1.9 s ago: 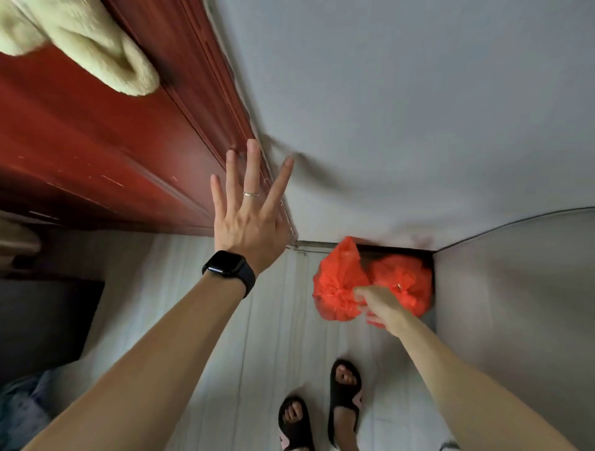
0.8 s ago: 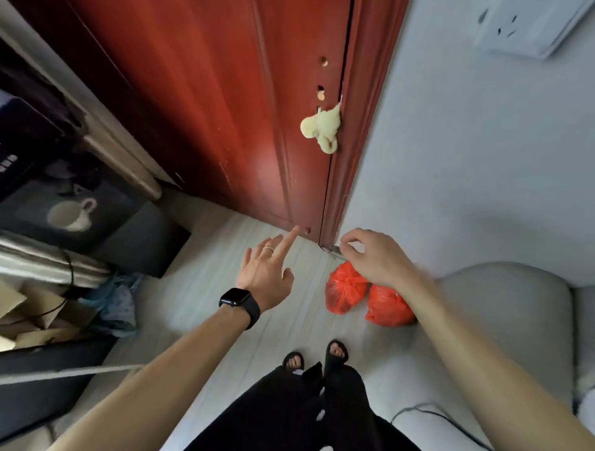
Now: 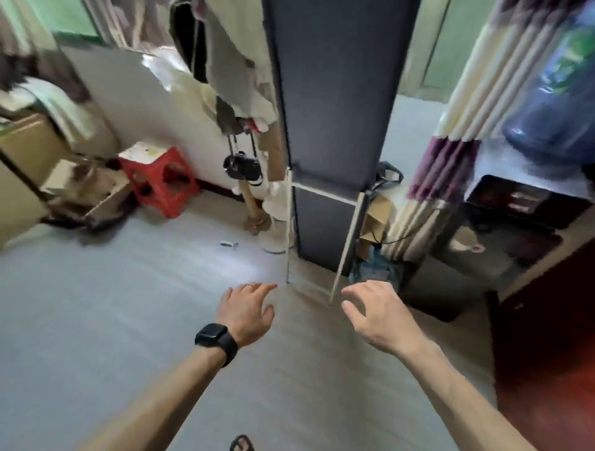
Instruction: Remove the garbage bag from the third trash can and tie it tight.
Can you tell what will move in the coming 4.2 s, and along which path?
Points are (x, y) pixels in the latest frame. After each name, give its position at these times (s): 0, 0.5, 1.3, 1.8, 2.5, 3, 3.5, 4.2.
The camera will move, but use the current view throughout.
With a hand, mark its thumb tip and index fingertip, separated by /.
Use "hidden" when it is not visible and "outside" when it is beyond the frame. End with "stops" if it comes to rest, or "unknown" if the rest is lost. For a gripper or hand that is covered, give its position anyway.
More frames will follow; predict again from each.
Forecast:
left hand: (272, 303)/(277, 280) outside/(6, 302) outside outside outside unknown
right hand: (344, 302)/(343, 295) (74, 266)/(83, 258) outside outside outside unknown

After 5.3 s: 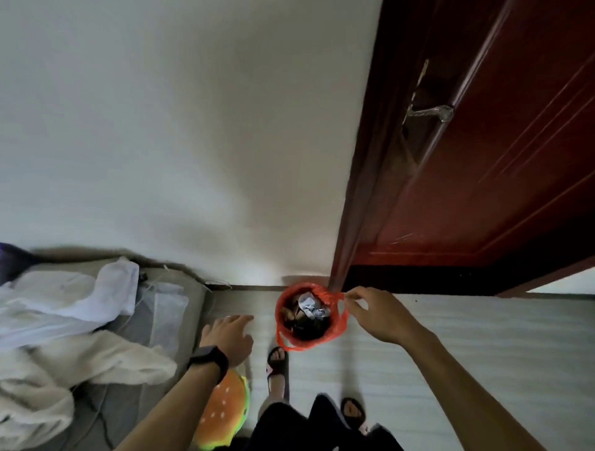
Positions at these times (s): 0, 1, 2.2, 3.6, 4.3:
red plastic garbage bag with loop handles: (310, 316) (310, 316) (309, 317) (303, 315) (296, 314)
left hand: (249, 336)/(253, 314) (292, 292)/(301, 290) (296, 288)/(303, 278) (288, 299)/(290, 308) (286, 302)/(286, 303)
right hand: (347, 299)/(343, 300) (347, 310)/(351, 309) (342, 298)/(341, 308) (316, 308)/(327, 302) (307, 306)/(307, 313)

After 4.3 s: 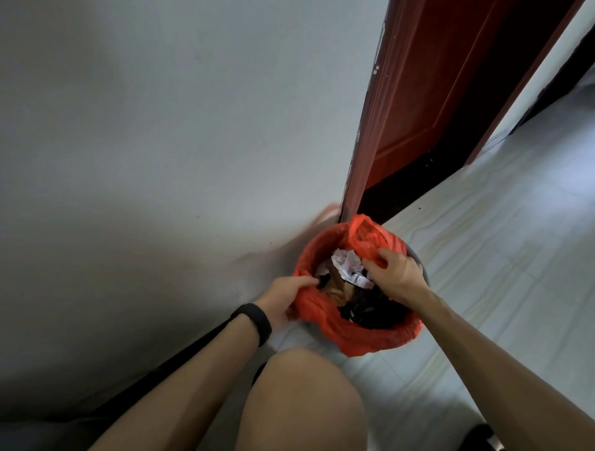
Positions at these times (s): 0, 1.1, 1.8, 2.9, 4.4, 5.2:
red plastic garbage bag with loop handles: (356, 290) (386, 271) (413, 243) outside (532, 327) (524, 365)
left hand: (321, 283)/(318, 288) (309, 288)/(289, 270) (322, 283)/(316, 245) outside (576, 304)/(578, 311) (523, 307)/(510, 317)
right hand: (365, 258)/(374, 271) (425, 192)/(428, 199) (501, 71)/(488, 81) outside (524, 322)/(529, 306) (542, 352)/(535, 345)

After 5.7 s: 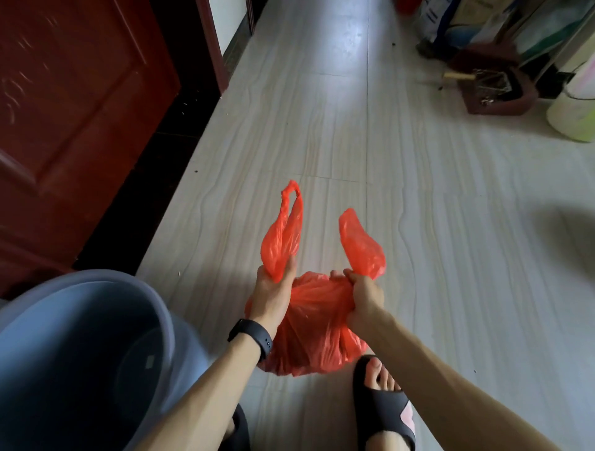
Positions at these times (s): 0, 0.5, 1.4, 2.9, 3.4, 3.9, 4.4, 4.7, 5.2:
red plastic garbage bag with loop handles: (314, 324) (313, 334) (319, 337) (317, 353) (321, 355) (317, 342) (322, 339) (326, 341) (318, 342)
left hand: (294, 251)/(290, 262) (284, 259)/(293, 283) (312, 291)/(323, 278) (320, 259)/(330, 267) (298, 266)/(316, 275) (266, 295)/(267, 286) (249, 267)/(266, 274) (275, 291)/(270, 289) (287, 316)/(286, 306)
right hand: (342, 277)/(338, 274) (347, 262)/(334, 286) (326, 256)/(302, 284) (322, 295)/(329, 288) (323, 271)/(314, 280) (382, 292)/(384, 306) (396, 279)/(385, 293) (363, 292)/(359, 297) (337, 326)/(334, 309)

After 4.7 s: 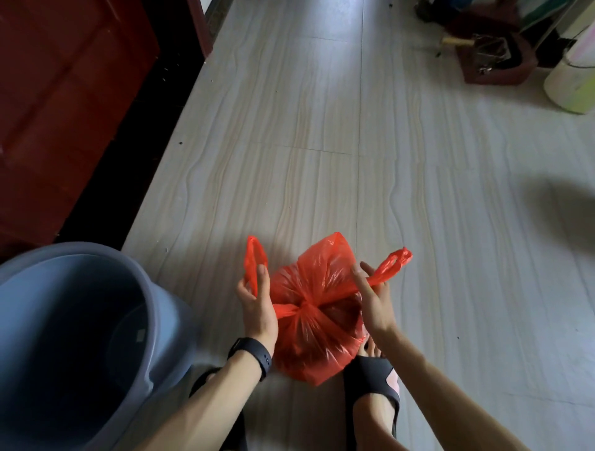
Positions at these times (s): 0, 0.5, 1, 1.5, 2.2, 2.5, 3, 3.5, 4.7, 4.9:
red plastic garbage bag with loop handles: (315, 312) (307, 312) (307, 315) (308, 330) (314, 331) (305, 342) (311, 350) (313, 353) (308, 308) (307, 300)
left hand: (263, 263)/(259, 262) (275, 288)/(275, 279) (283, 269)/(292, 272) (301, 287)/(307, 273) (332, 300)/(326, 289) (331, 289)/(327, 289) (318, 292)/(314, 304) (324, 284)/(319, 301) (274, 286)/(271, 283) (269, 284)/(265, 281)
right hand: (352, 263)/(348, 268) (325, 296)/(323, 281) (319, 267)/(316, 283) (318, 283)/(313, 293) (338, 264)/(319, 276) (333, 272)/(319, 285) (320, 306)/(319, 291) (321, 279)/(325, 280) (348, 268)/(350, 279) (349, 264)/(350, 277)

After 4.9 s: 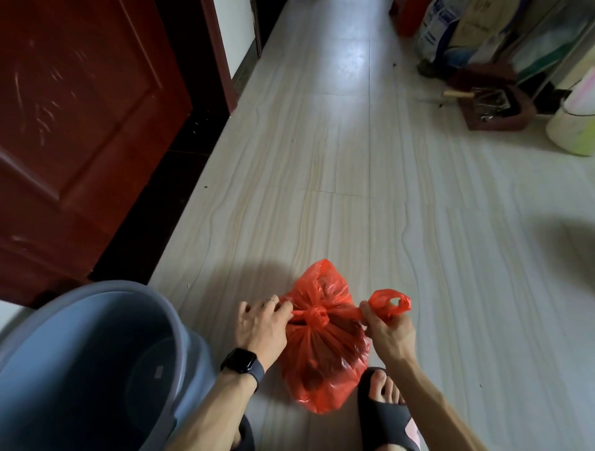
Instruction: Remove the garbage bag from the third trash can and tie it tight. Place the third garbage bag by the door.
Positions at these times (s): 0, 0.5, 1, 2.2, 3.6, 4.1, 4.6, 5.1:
red plastic garbage bag with loop handles: (323, 339) (318, 335) (310, 340) (311, 313) hidden hidden hidden hidden
left hand: (285, 322)/(282, 319) (335, 338)/(321, 300) (330, 363)/(307, 307) (249, 236)/(254, 210) unknown
right hand: (363, 303)/(364, 317) (356, 288)/(358, 307) (358, 289)/(356, 299) (357, 171)/(347, 165) unknown

